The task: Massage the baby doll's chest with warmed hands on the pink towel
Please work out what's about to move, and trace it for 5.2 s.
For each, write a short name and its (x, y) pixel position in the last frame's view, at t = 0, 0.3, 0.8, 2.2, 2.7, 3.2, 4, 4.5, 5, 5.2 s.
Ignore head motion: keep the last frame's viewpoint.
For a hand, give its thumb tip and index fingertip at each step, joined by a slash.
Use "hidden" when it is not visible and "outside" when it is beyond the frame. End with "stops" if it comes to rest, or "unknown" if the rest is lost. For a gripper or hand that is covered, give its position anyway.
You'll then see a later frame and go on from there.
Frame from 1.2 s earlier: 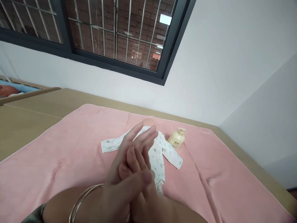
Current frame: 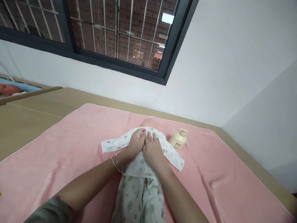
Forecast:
left hand: (144, 132)/(147, 130) (144, 132)/(147, 130) (145, 133)/(147, 130) (146, 135)/(146, 132) (148, 142)/(148, 134) (146, 135)/(145, 133) (146, 137)/(145, 136) (145, 136)/(145, 136) (146, 139)/(147, 137) (145, 135)/(145, 134)
right hand: (145, 141)/(146, 132) (148, 137)/(150, 131) (151, 135)/(153, 130) (150, 138)/(151, 135) (151, 136)/(152, 131) (150, 137)/(151, 131) (150, 139)/(150, 134) (149, 141)/(149, 134) (152, 136)/(152, 131) (149, 140)/(151, 134)

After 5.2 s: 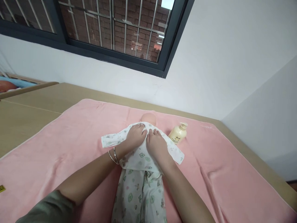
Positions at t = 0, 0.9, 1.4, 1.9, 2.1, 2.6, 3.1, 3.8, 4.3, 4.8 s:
left hand: (145, 129)/(145, 129) (145, 130)/(145, 126) (145, 130)/(146, 128) (145, 131)/(146, 130) (145, 130)/(145, 131) (145, 133)/(145, 135) (149, 139)/(150, 132) (146, 136)/(145, 128) (145, 130)/(144, 126) (144, 125)/(145, 127)

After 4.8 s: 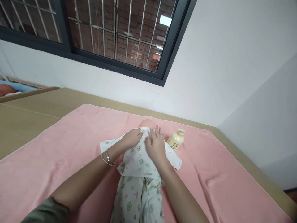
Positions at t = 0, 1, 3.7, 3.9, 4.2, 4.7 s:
left hand: (142, 131)/(143, 133) (148, 131)/(150, 128) (155, 178)/(167, 162) (140, 145)/(158, 142) (140, 129)/(146, 125) (143, 137)/(145, 131)
right hand: (147, 137)/(149, 129) (151, 138)/(151, 128) (131, 193)/(153, 159) (111, 212)/(135, 170) (134, 158)/(141, 136) (145, 137)/(150, 130)

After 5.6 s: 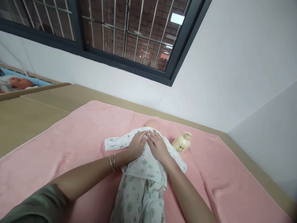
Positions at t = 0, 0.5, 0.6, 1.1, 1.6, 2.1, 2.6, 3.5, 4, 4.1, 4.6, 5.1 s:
baby doll in white patterned pajamas: (144, 164) (145, 164) (145, 164) (146, 163) (146, 164) (146, 165) (147, 166) (146, 165) (148, 167) (147, 165) (148, 168) (146, 166)
left hand: (146, 136)/(150, 133) (146, 137)/(149, 134) (145, 135)/(149, 135) (146, 136)/(149, 135) (145, 136)/(148, 134) (148, 138)/(149, 132) (149, 145)/(151, 137) (148, 140)/(148, 133) (149, 147)/(151, 138) (149, 144)/(150, 136) (150, 149)/(152, 139) (149, 141)/(148, 133)
right hand: (149, 138)/(146, 133) (147, 143)/(147, 134) (147, 142)/(150, 132) (147, 142)/(149, 132) (148, 142)/(148, 134) (152, 139)/(157, 133) (154, 138)/(157, 133) (151, 144)/(154, 136) (154, 139)/(157, 132) (154, 141)/(156, 134) (157, 138)/(157, 134) (153, 143)/(153, 136)

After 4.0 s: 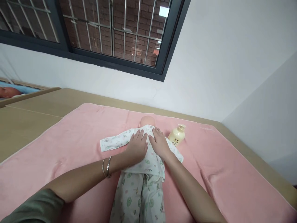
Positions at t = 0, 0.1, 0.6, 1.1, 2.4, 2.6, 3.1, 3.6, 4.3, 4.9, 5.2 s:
left hand: (145, 143)/(147, 134) (145, 140)/(146, 132) (146, 145)/(147, 135) (144, 137)/(143, 129) (146, 142)/(148, 134) (144, 134)/(145, 130) (145, 142)/(148, 135) (144, 135)/(143, 129) (144, 134)/(144, 129) (140, 133)/(143, 129) (140, 134)/(142, 129)
right hand: (150, 134)/(152, 128) (149, 136)/(151, 130) (152, 133)/(152, 129) (149, 139)/(148, 132) (150, 135)/(150, 130) (148, 140)/(148, 131) (150, 134)/(148, 133) (149, 137)/(148, 131) (148, 138)/(148, 131) (144, 139)/(143, 131) (149, 137)/(147, 127)

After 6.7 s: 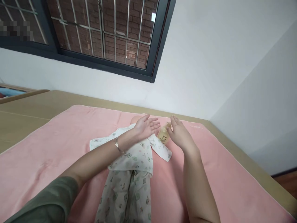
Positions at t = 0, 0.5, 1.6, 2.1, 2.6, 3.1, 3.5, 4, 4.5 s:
left hand: (150, 115)/(159, 118) (151, 120)/(160, 125) (130, 141)/(146, 146) (126, 145)/(146, 144) (131, 132)/(145, 133) (128, 128)/(142, 127) (132, 128)/(135, 125) (130, 127)/(134, 126) (131, 130)/(134, 127)
right hand: (169, 126)/(170, 117) (164, 124)/(165, 123) (112, 170)/(118, 140) (112, 179)/(106, 155) (118, 158)/(117, 137) (133, 138)/(136, 120) (132, 136)/(131, 128) (133, 137)/(131, 130) (135, 136)/(134, 130)

